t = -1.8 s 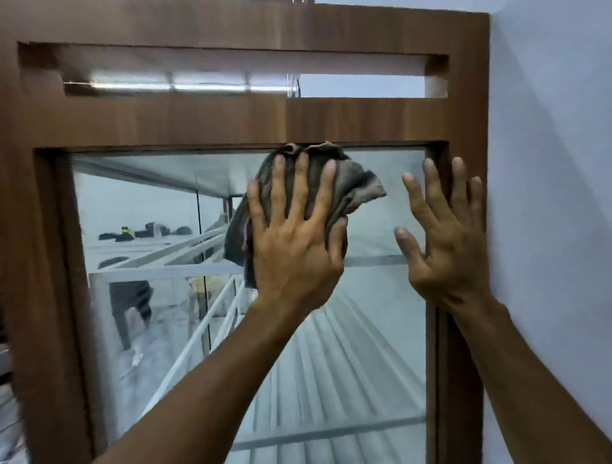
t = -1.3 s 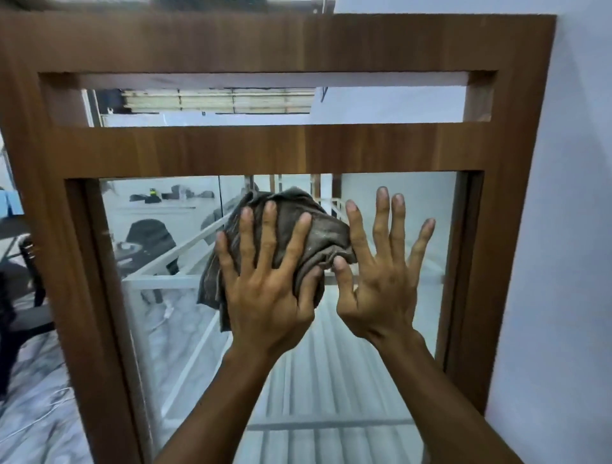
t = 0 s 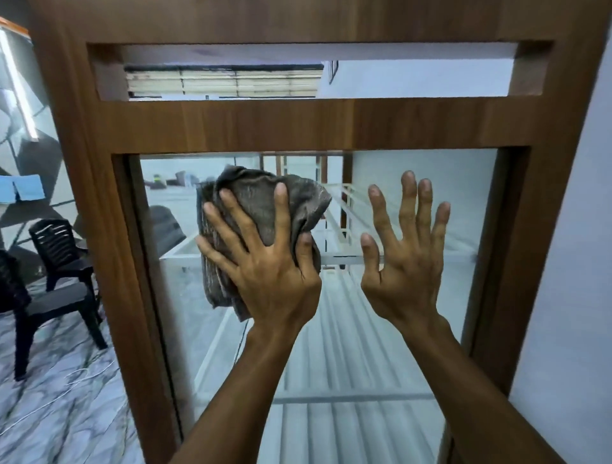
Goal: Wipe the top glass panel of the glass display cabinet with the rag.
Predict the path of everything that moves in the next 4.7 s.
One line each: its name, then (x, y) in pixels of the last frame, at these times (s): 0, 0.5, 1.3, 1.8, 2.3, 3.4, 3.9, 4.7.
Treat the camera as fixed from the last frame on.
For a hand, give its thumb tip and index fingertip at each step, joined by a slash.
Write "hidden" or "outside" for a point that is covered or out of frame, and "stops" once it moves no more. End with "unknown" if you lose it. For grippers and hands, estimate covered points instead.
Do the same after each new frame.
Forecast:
gray rag: (258, 228) (376, 219) (425, 233) (422, 236) (393, 242) (212, 258) (307, 246) (431, 239)
left hand: (304, 226)/(275, 185) (422, 231)/(400, 185) (471, 257)/(468, 206) (469, 265)/(468, 212) (436, 264)/(425, 214) (255, 264)/(219, 222) (343, 269)/(330, 223) (461, 277)/(477, 225)
right hand: (370, 225)/(382, 182) (455, 236)/(477, 197) (491, 237)/(523, 197) (495, 241)/(502, 204) (471, 236)/(493, 196) (298, 262)/(301, 221) (357, 277)/(373, 235) (415, 318)/(455, 290)

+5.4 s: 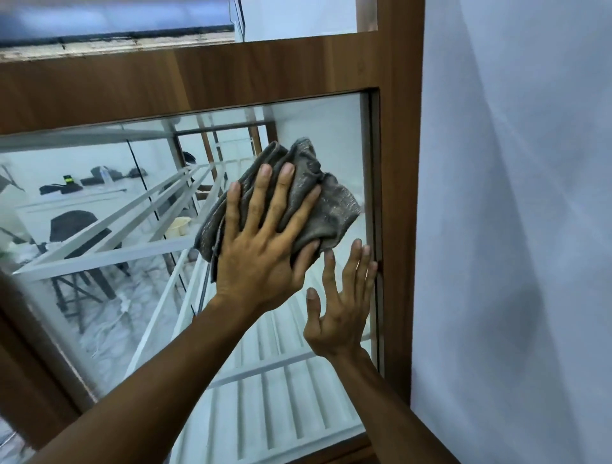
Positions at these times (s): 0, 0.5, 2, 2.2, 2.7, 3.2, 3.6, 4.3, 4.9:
gray rag: (277, 206) (162, 255) (75, 303) (73, 310) (74, 317) (109, 287) (219, 264) (314, 266) (282, 303)
left hand: (317, 235)/(310, 181) (212, 255)/(166, 215) (132, 301)/(73, 260) (134, 309)/(64, 261) (129, 314)/(68, 268) (178, 277)/(119, 242) (277, 270)/(253, 229) (363, 283)/(365, 245) (332, 319)/(332, 281)
right hand: (314, 279)/(333, 243) (270, 236)/(283, 191) (202, 273)/(196, 225) (198, 280)/(190, 230) (197, 281)/(189, 234) (211, 291)/(201, 250) (303, 288)/(306, 244) (352, 310)/(375, 271) (339, 327)/(350, 292)

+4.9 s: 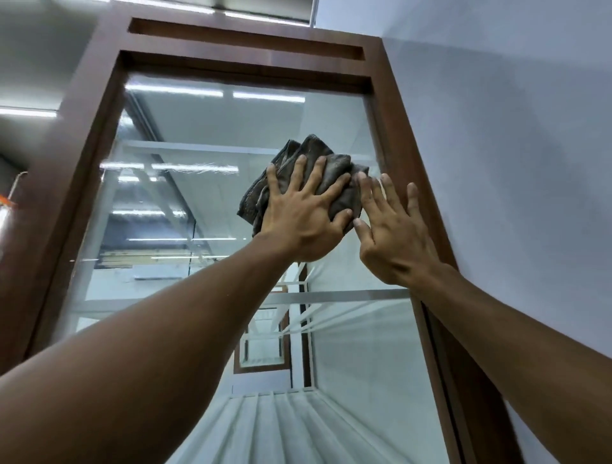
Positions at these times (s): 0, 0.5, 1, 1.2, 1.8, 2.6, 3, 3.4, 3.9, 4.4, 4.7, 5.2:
gray rag: (302, 187) (182, 187) (181, 229) (184, 220) (289, 242) (263, 265) (164, 260) (115, 299) (214, 303) (319, 327) (305, 345) (165, 367)
left hand: (351, 206)/(348, 165) (232, 206)/(226, 162) (220, 259)/(223, 204) (237, 236)/(223, 186) (340, 266)/(328, 215) (312, 298)/(307, 240) (217, 290)/(212, 232) (179, 315)/(164, 253) (267, 331)/(250, 269) (372, 364)/(366, 301) (356, 391)/(350, 321) (223, 400)/(213, 327)
right hand: (359, 219)/(365, 172) (271, 223)/(279, 179) (263, 236)/(272, 189) (272, 241)/(276, 195) (355, 287)/(356, 243) (338, 300)/(343, 249) (248, 294)/(255, 238) (249, 317)/(256, 259) (323, 357)/(327, 301) (380, 373)/(383, 318) (380, 384)/(384, 322) (259, 413)/(257, 338)

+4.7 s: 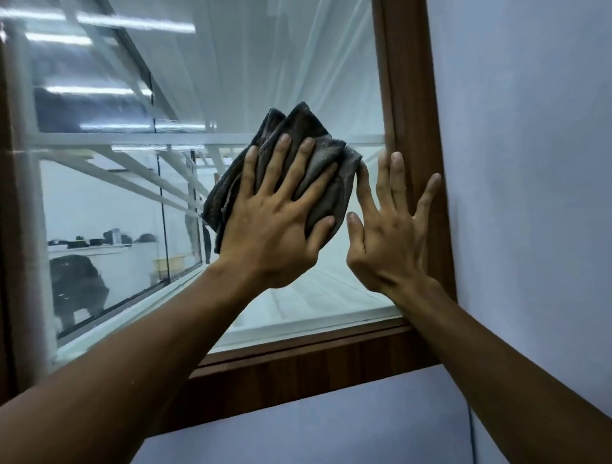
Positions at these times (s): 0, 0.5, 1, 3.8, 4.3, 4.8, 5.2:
gray rag: (284, 177) (149, 191) (57, 202) hidden (178, 290) (97, 298) (101, 289)
left hand: (330, 214)/(328, 155) (211, 220)/(191, 158) (120, 219)/(77, 157) unknown
right hand: (352, 212)/(360, 160) (245, 232)/(237, 169) (191, 227)/(176, 162) unknown

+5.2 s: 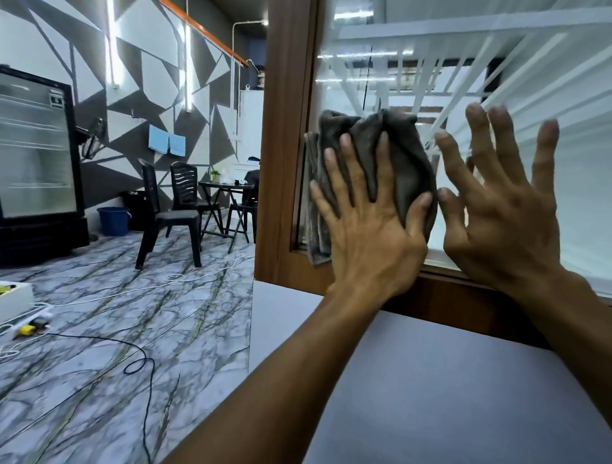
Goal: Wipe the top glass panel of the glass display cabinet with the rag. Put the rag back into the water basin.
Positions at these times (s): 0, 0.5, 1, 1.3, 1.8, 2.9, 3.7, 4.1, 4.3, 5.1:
gray rag: (368, 177) (365, 188) (362, 198) (364, 198) (367, 196) (364, 146) (64, 338) (15, 314) (22, 278) (83, 202)
right hand: (448, 184)/(449, 124) (453, 184)/(452, 126) (464, 188)/(461, 129) (463, 188)/(462, 127) (462, 186)/(462, 128) (451, 165)/(465, 95) (123, 345)/(132, 353) (127, 300)/(126, 310) (119, 266)/(121, 278) (142, 201)/(152, 214)

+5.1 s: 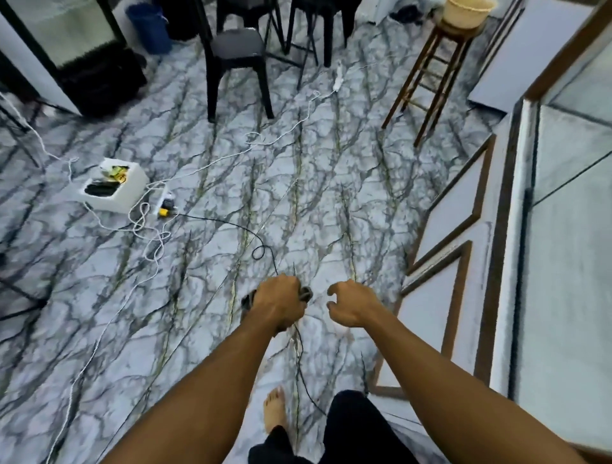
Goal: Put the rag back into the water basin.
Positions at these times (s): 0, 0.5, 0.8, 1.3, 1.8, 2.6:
gray rag: (277, 300) (320, 176) (348, 124) (385, 55) (432, 11) outside
left hand: (302, 298)/(292, 299) (340, 179)/(331, 179) (364, 129)/(357, 128) (399, 57)/(392, 58) (446, 10)/(441, 13) outside
right hand: (330, 302)/(331, 291) (361, 189)/(363, 192) (376, 139)/(376, 143) (408, 66)/(408, 73) (447, 20)/(446, 26) outside

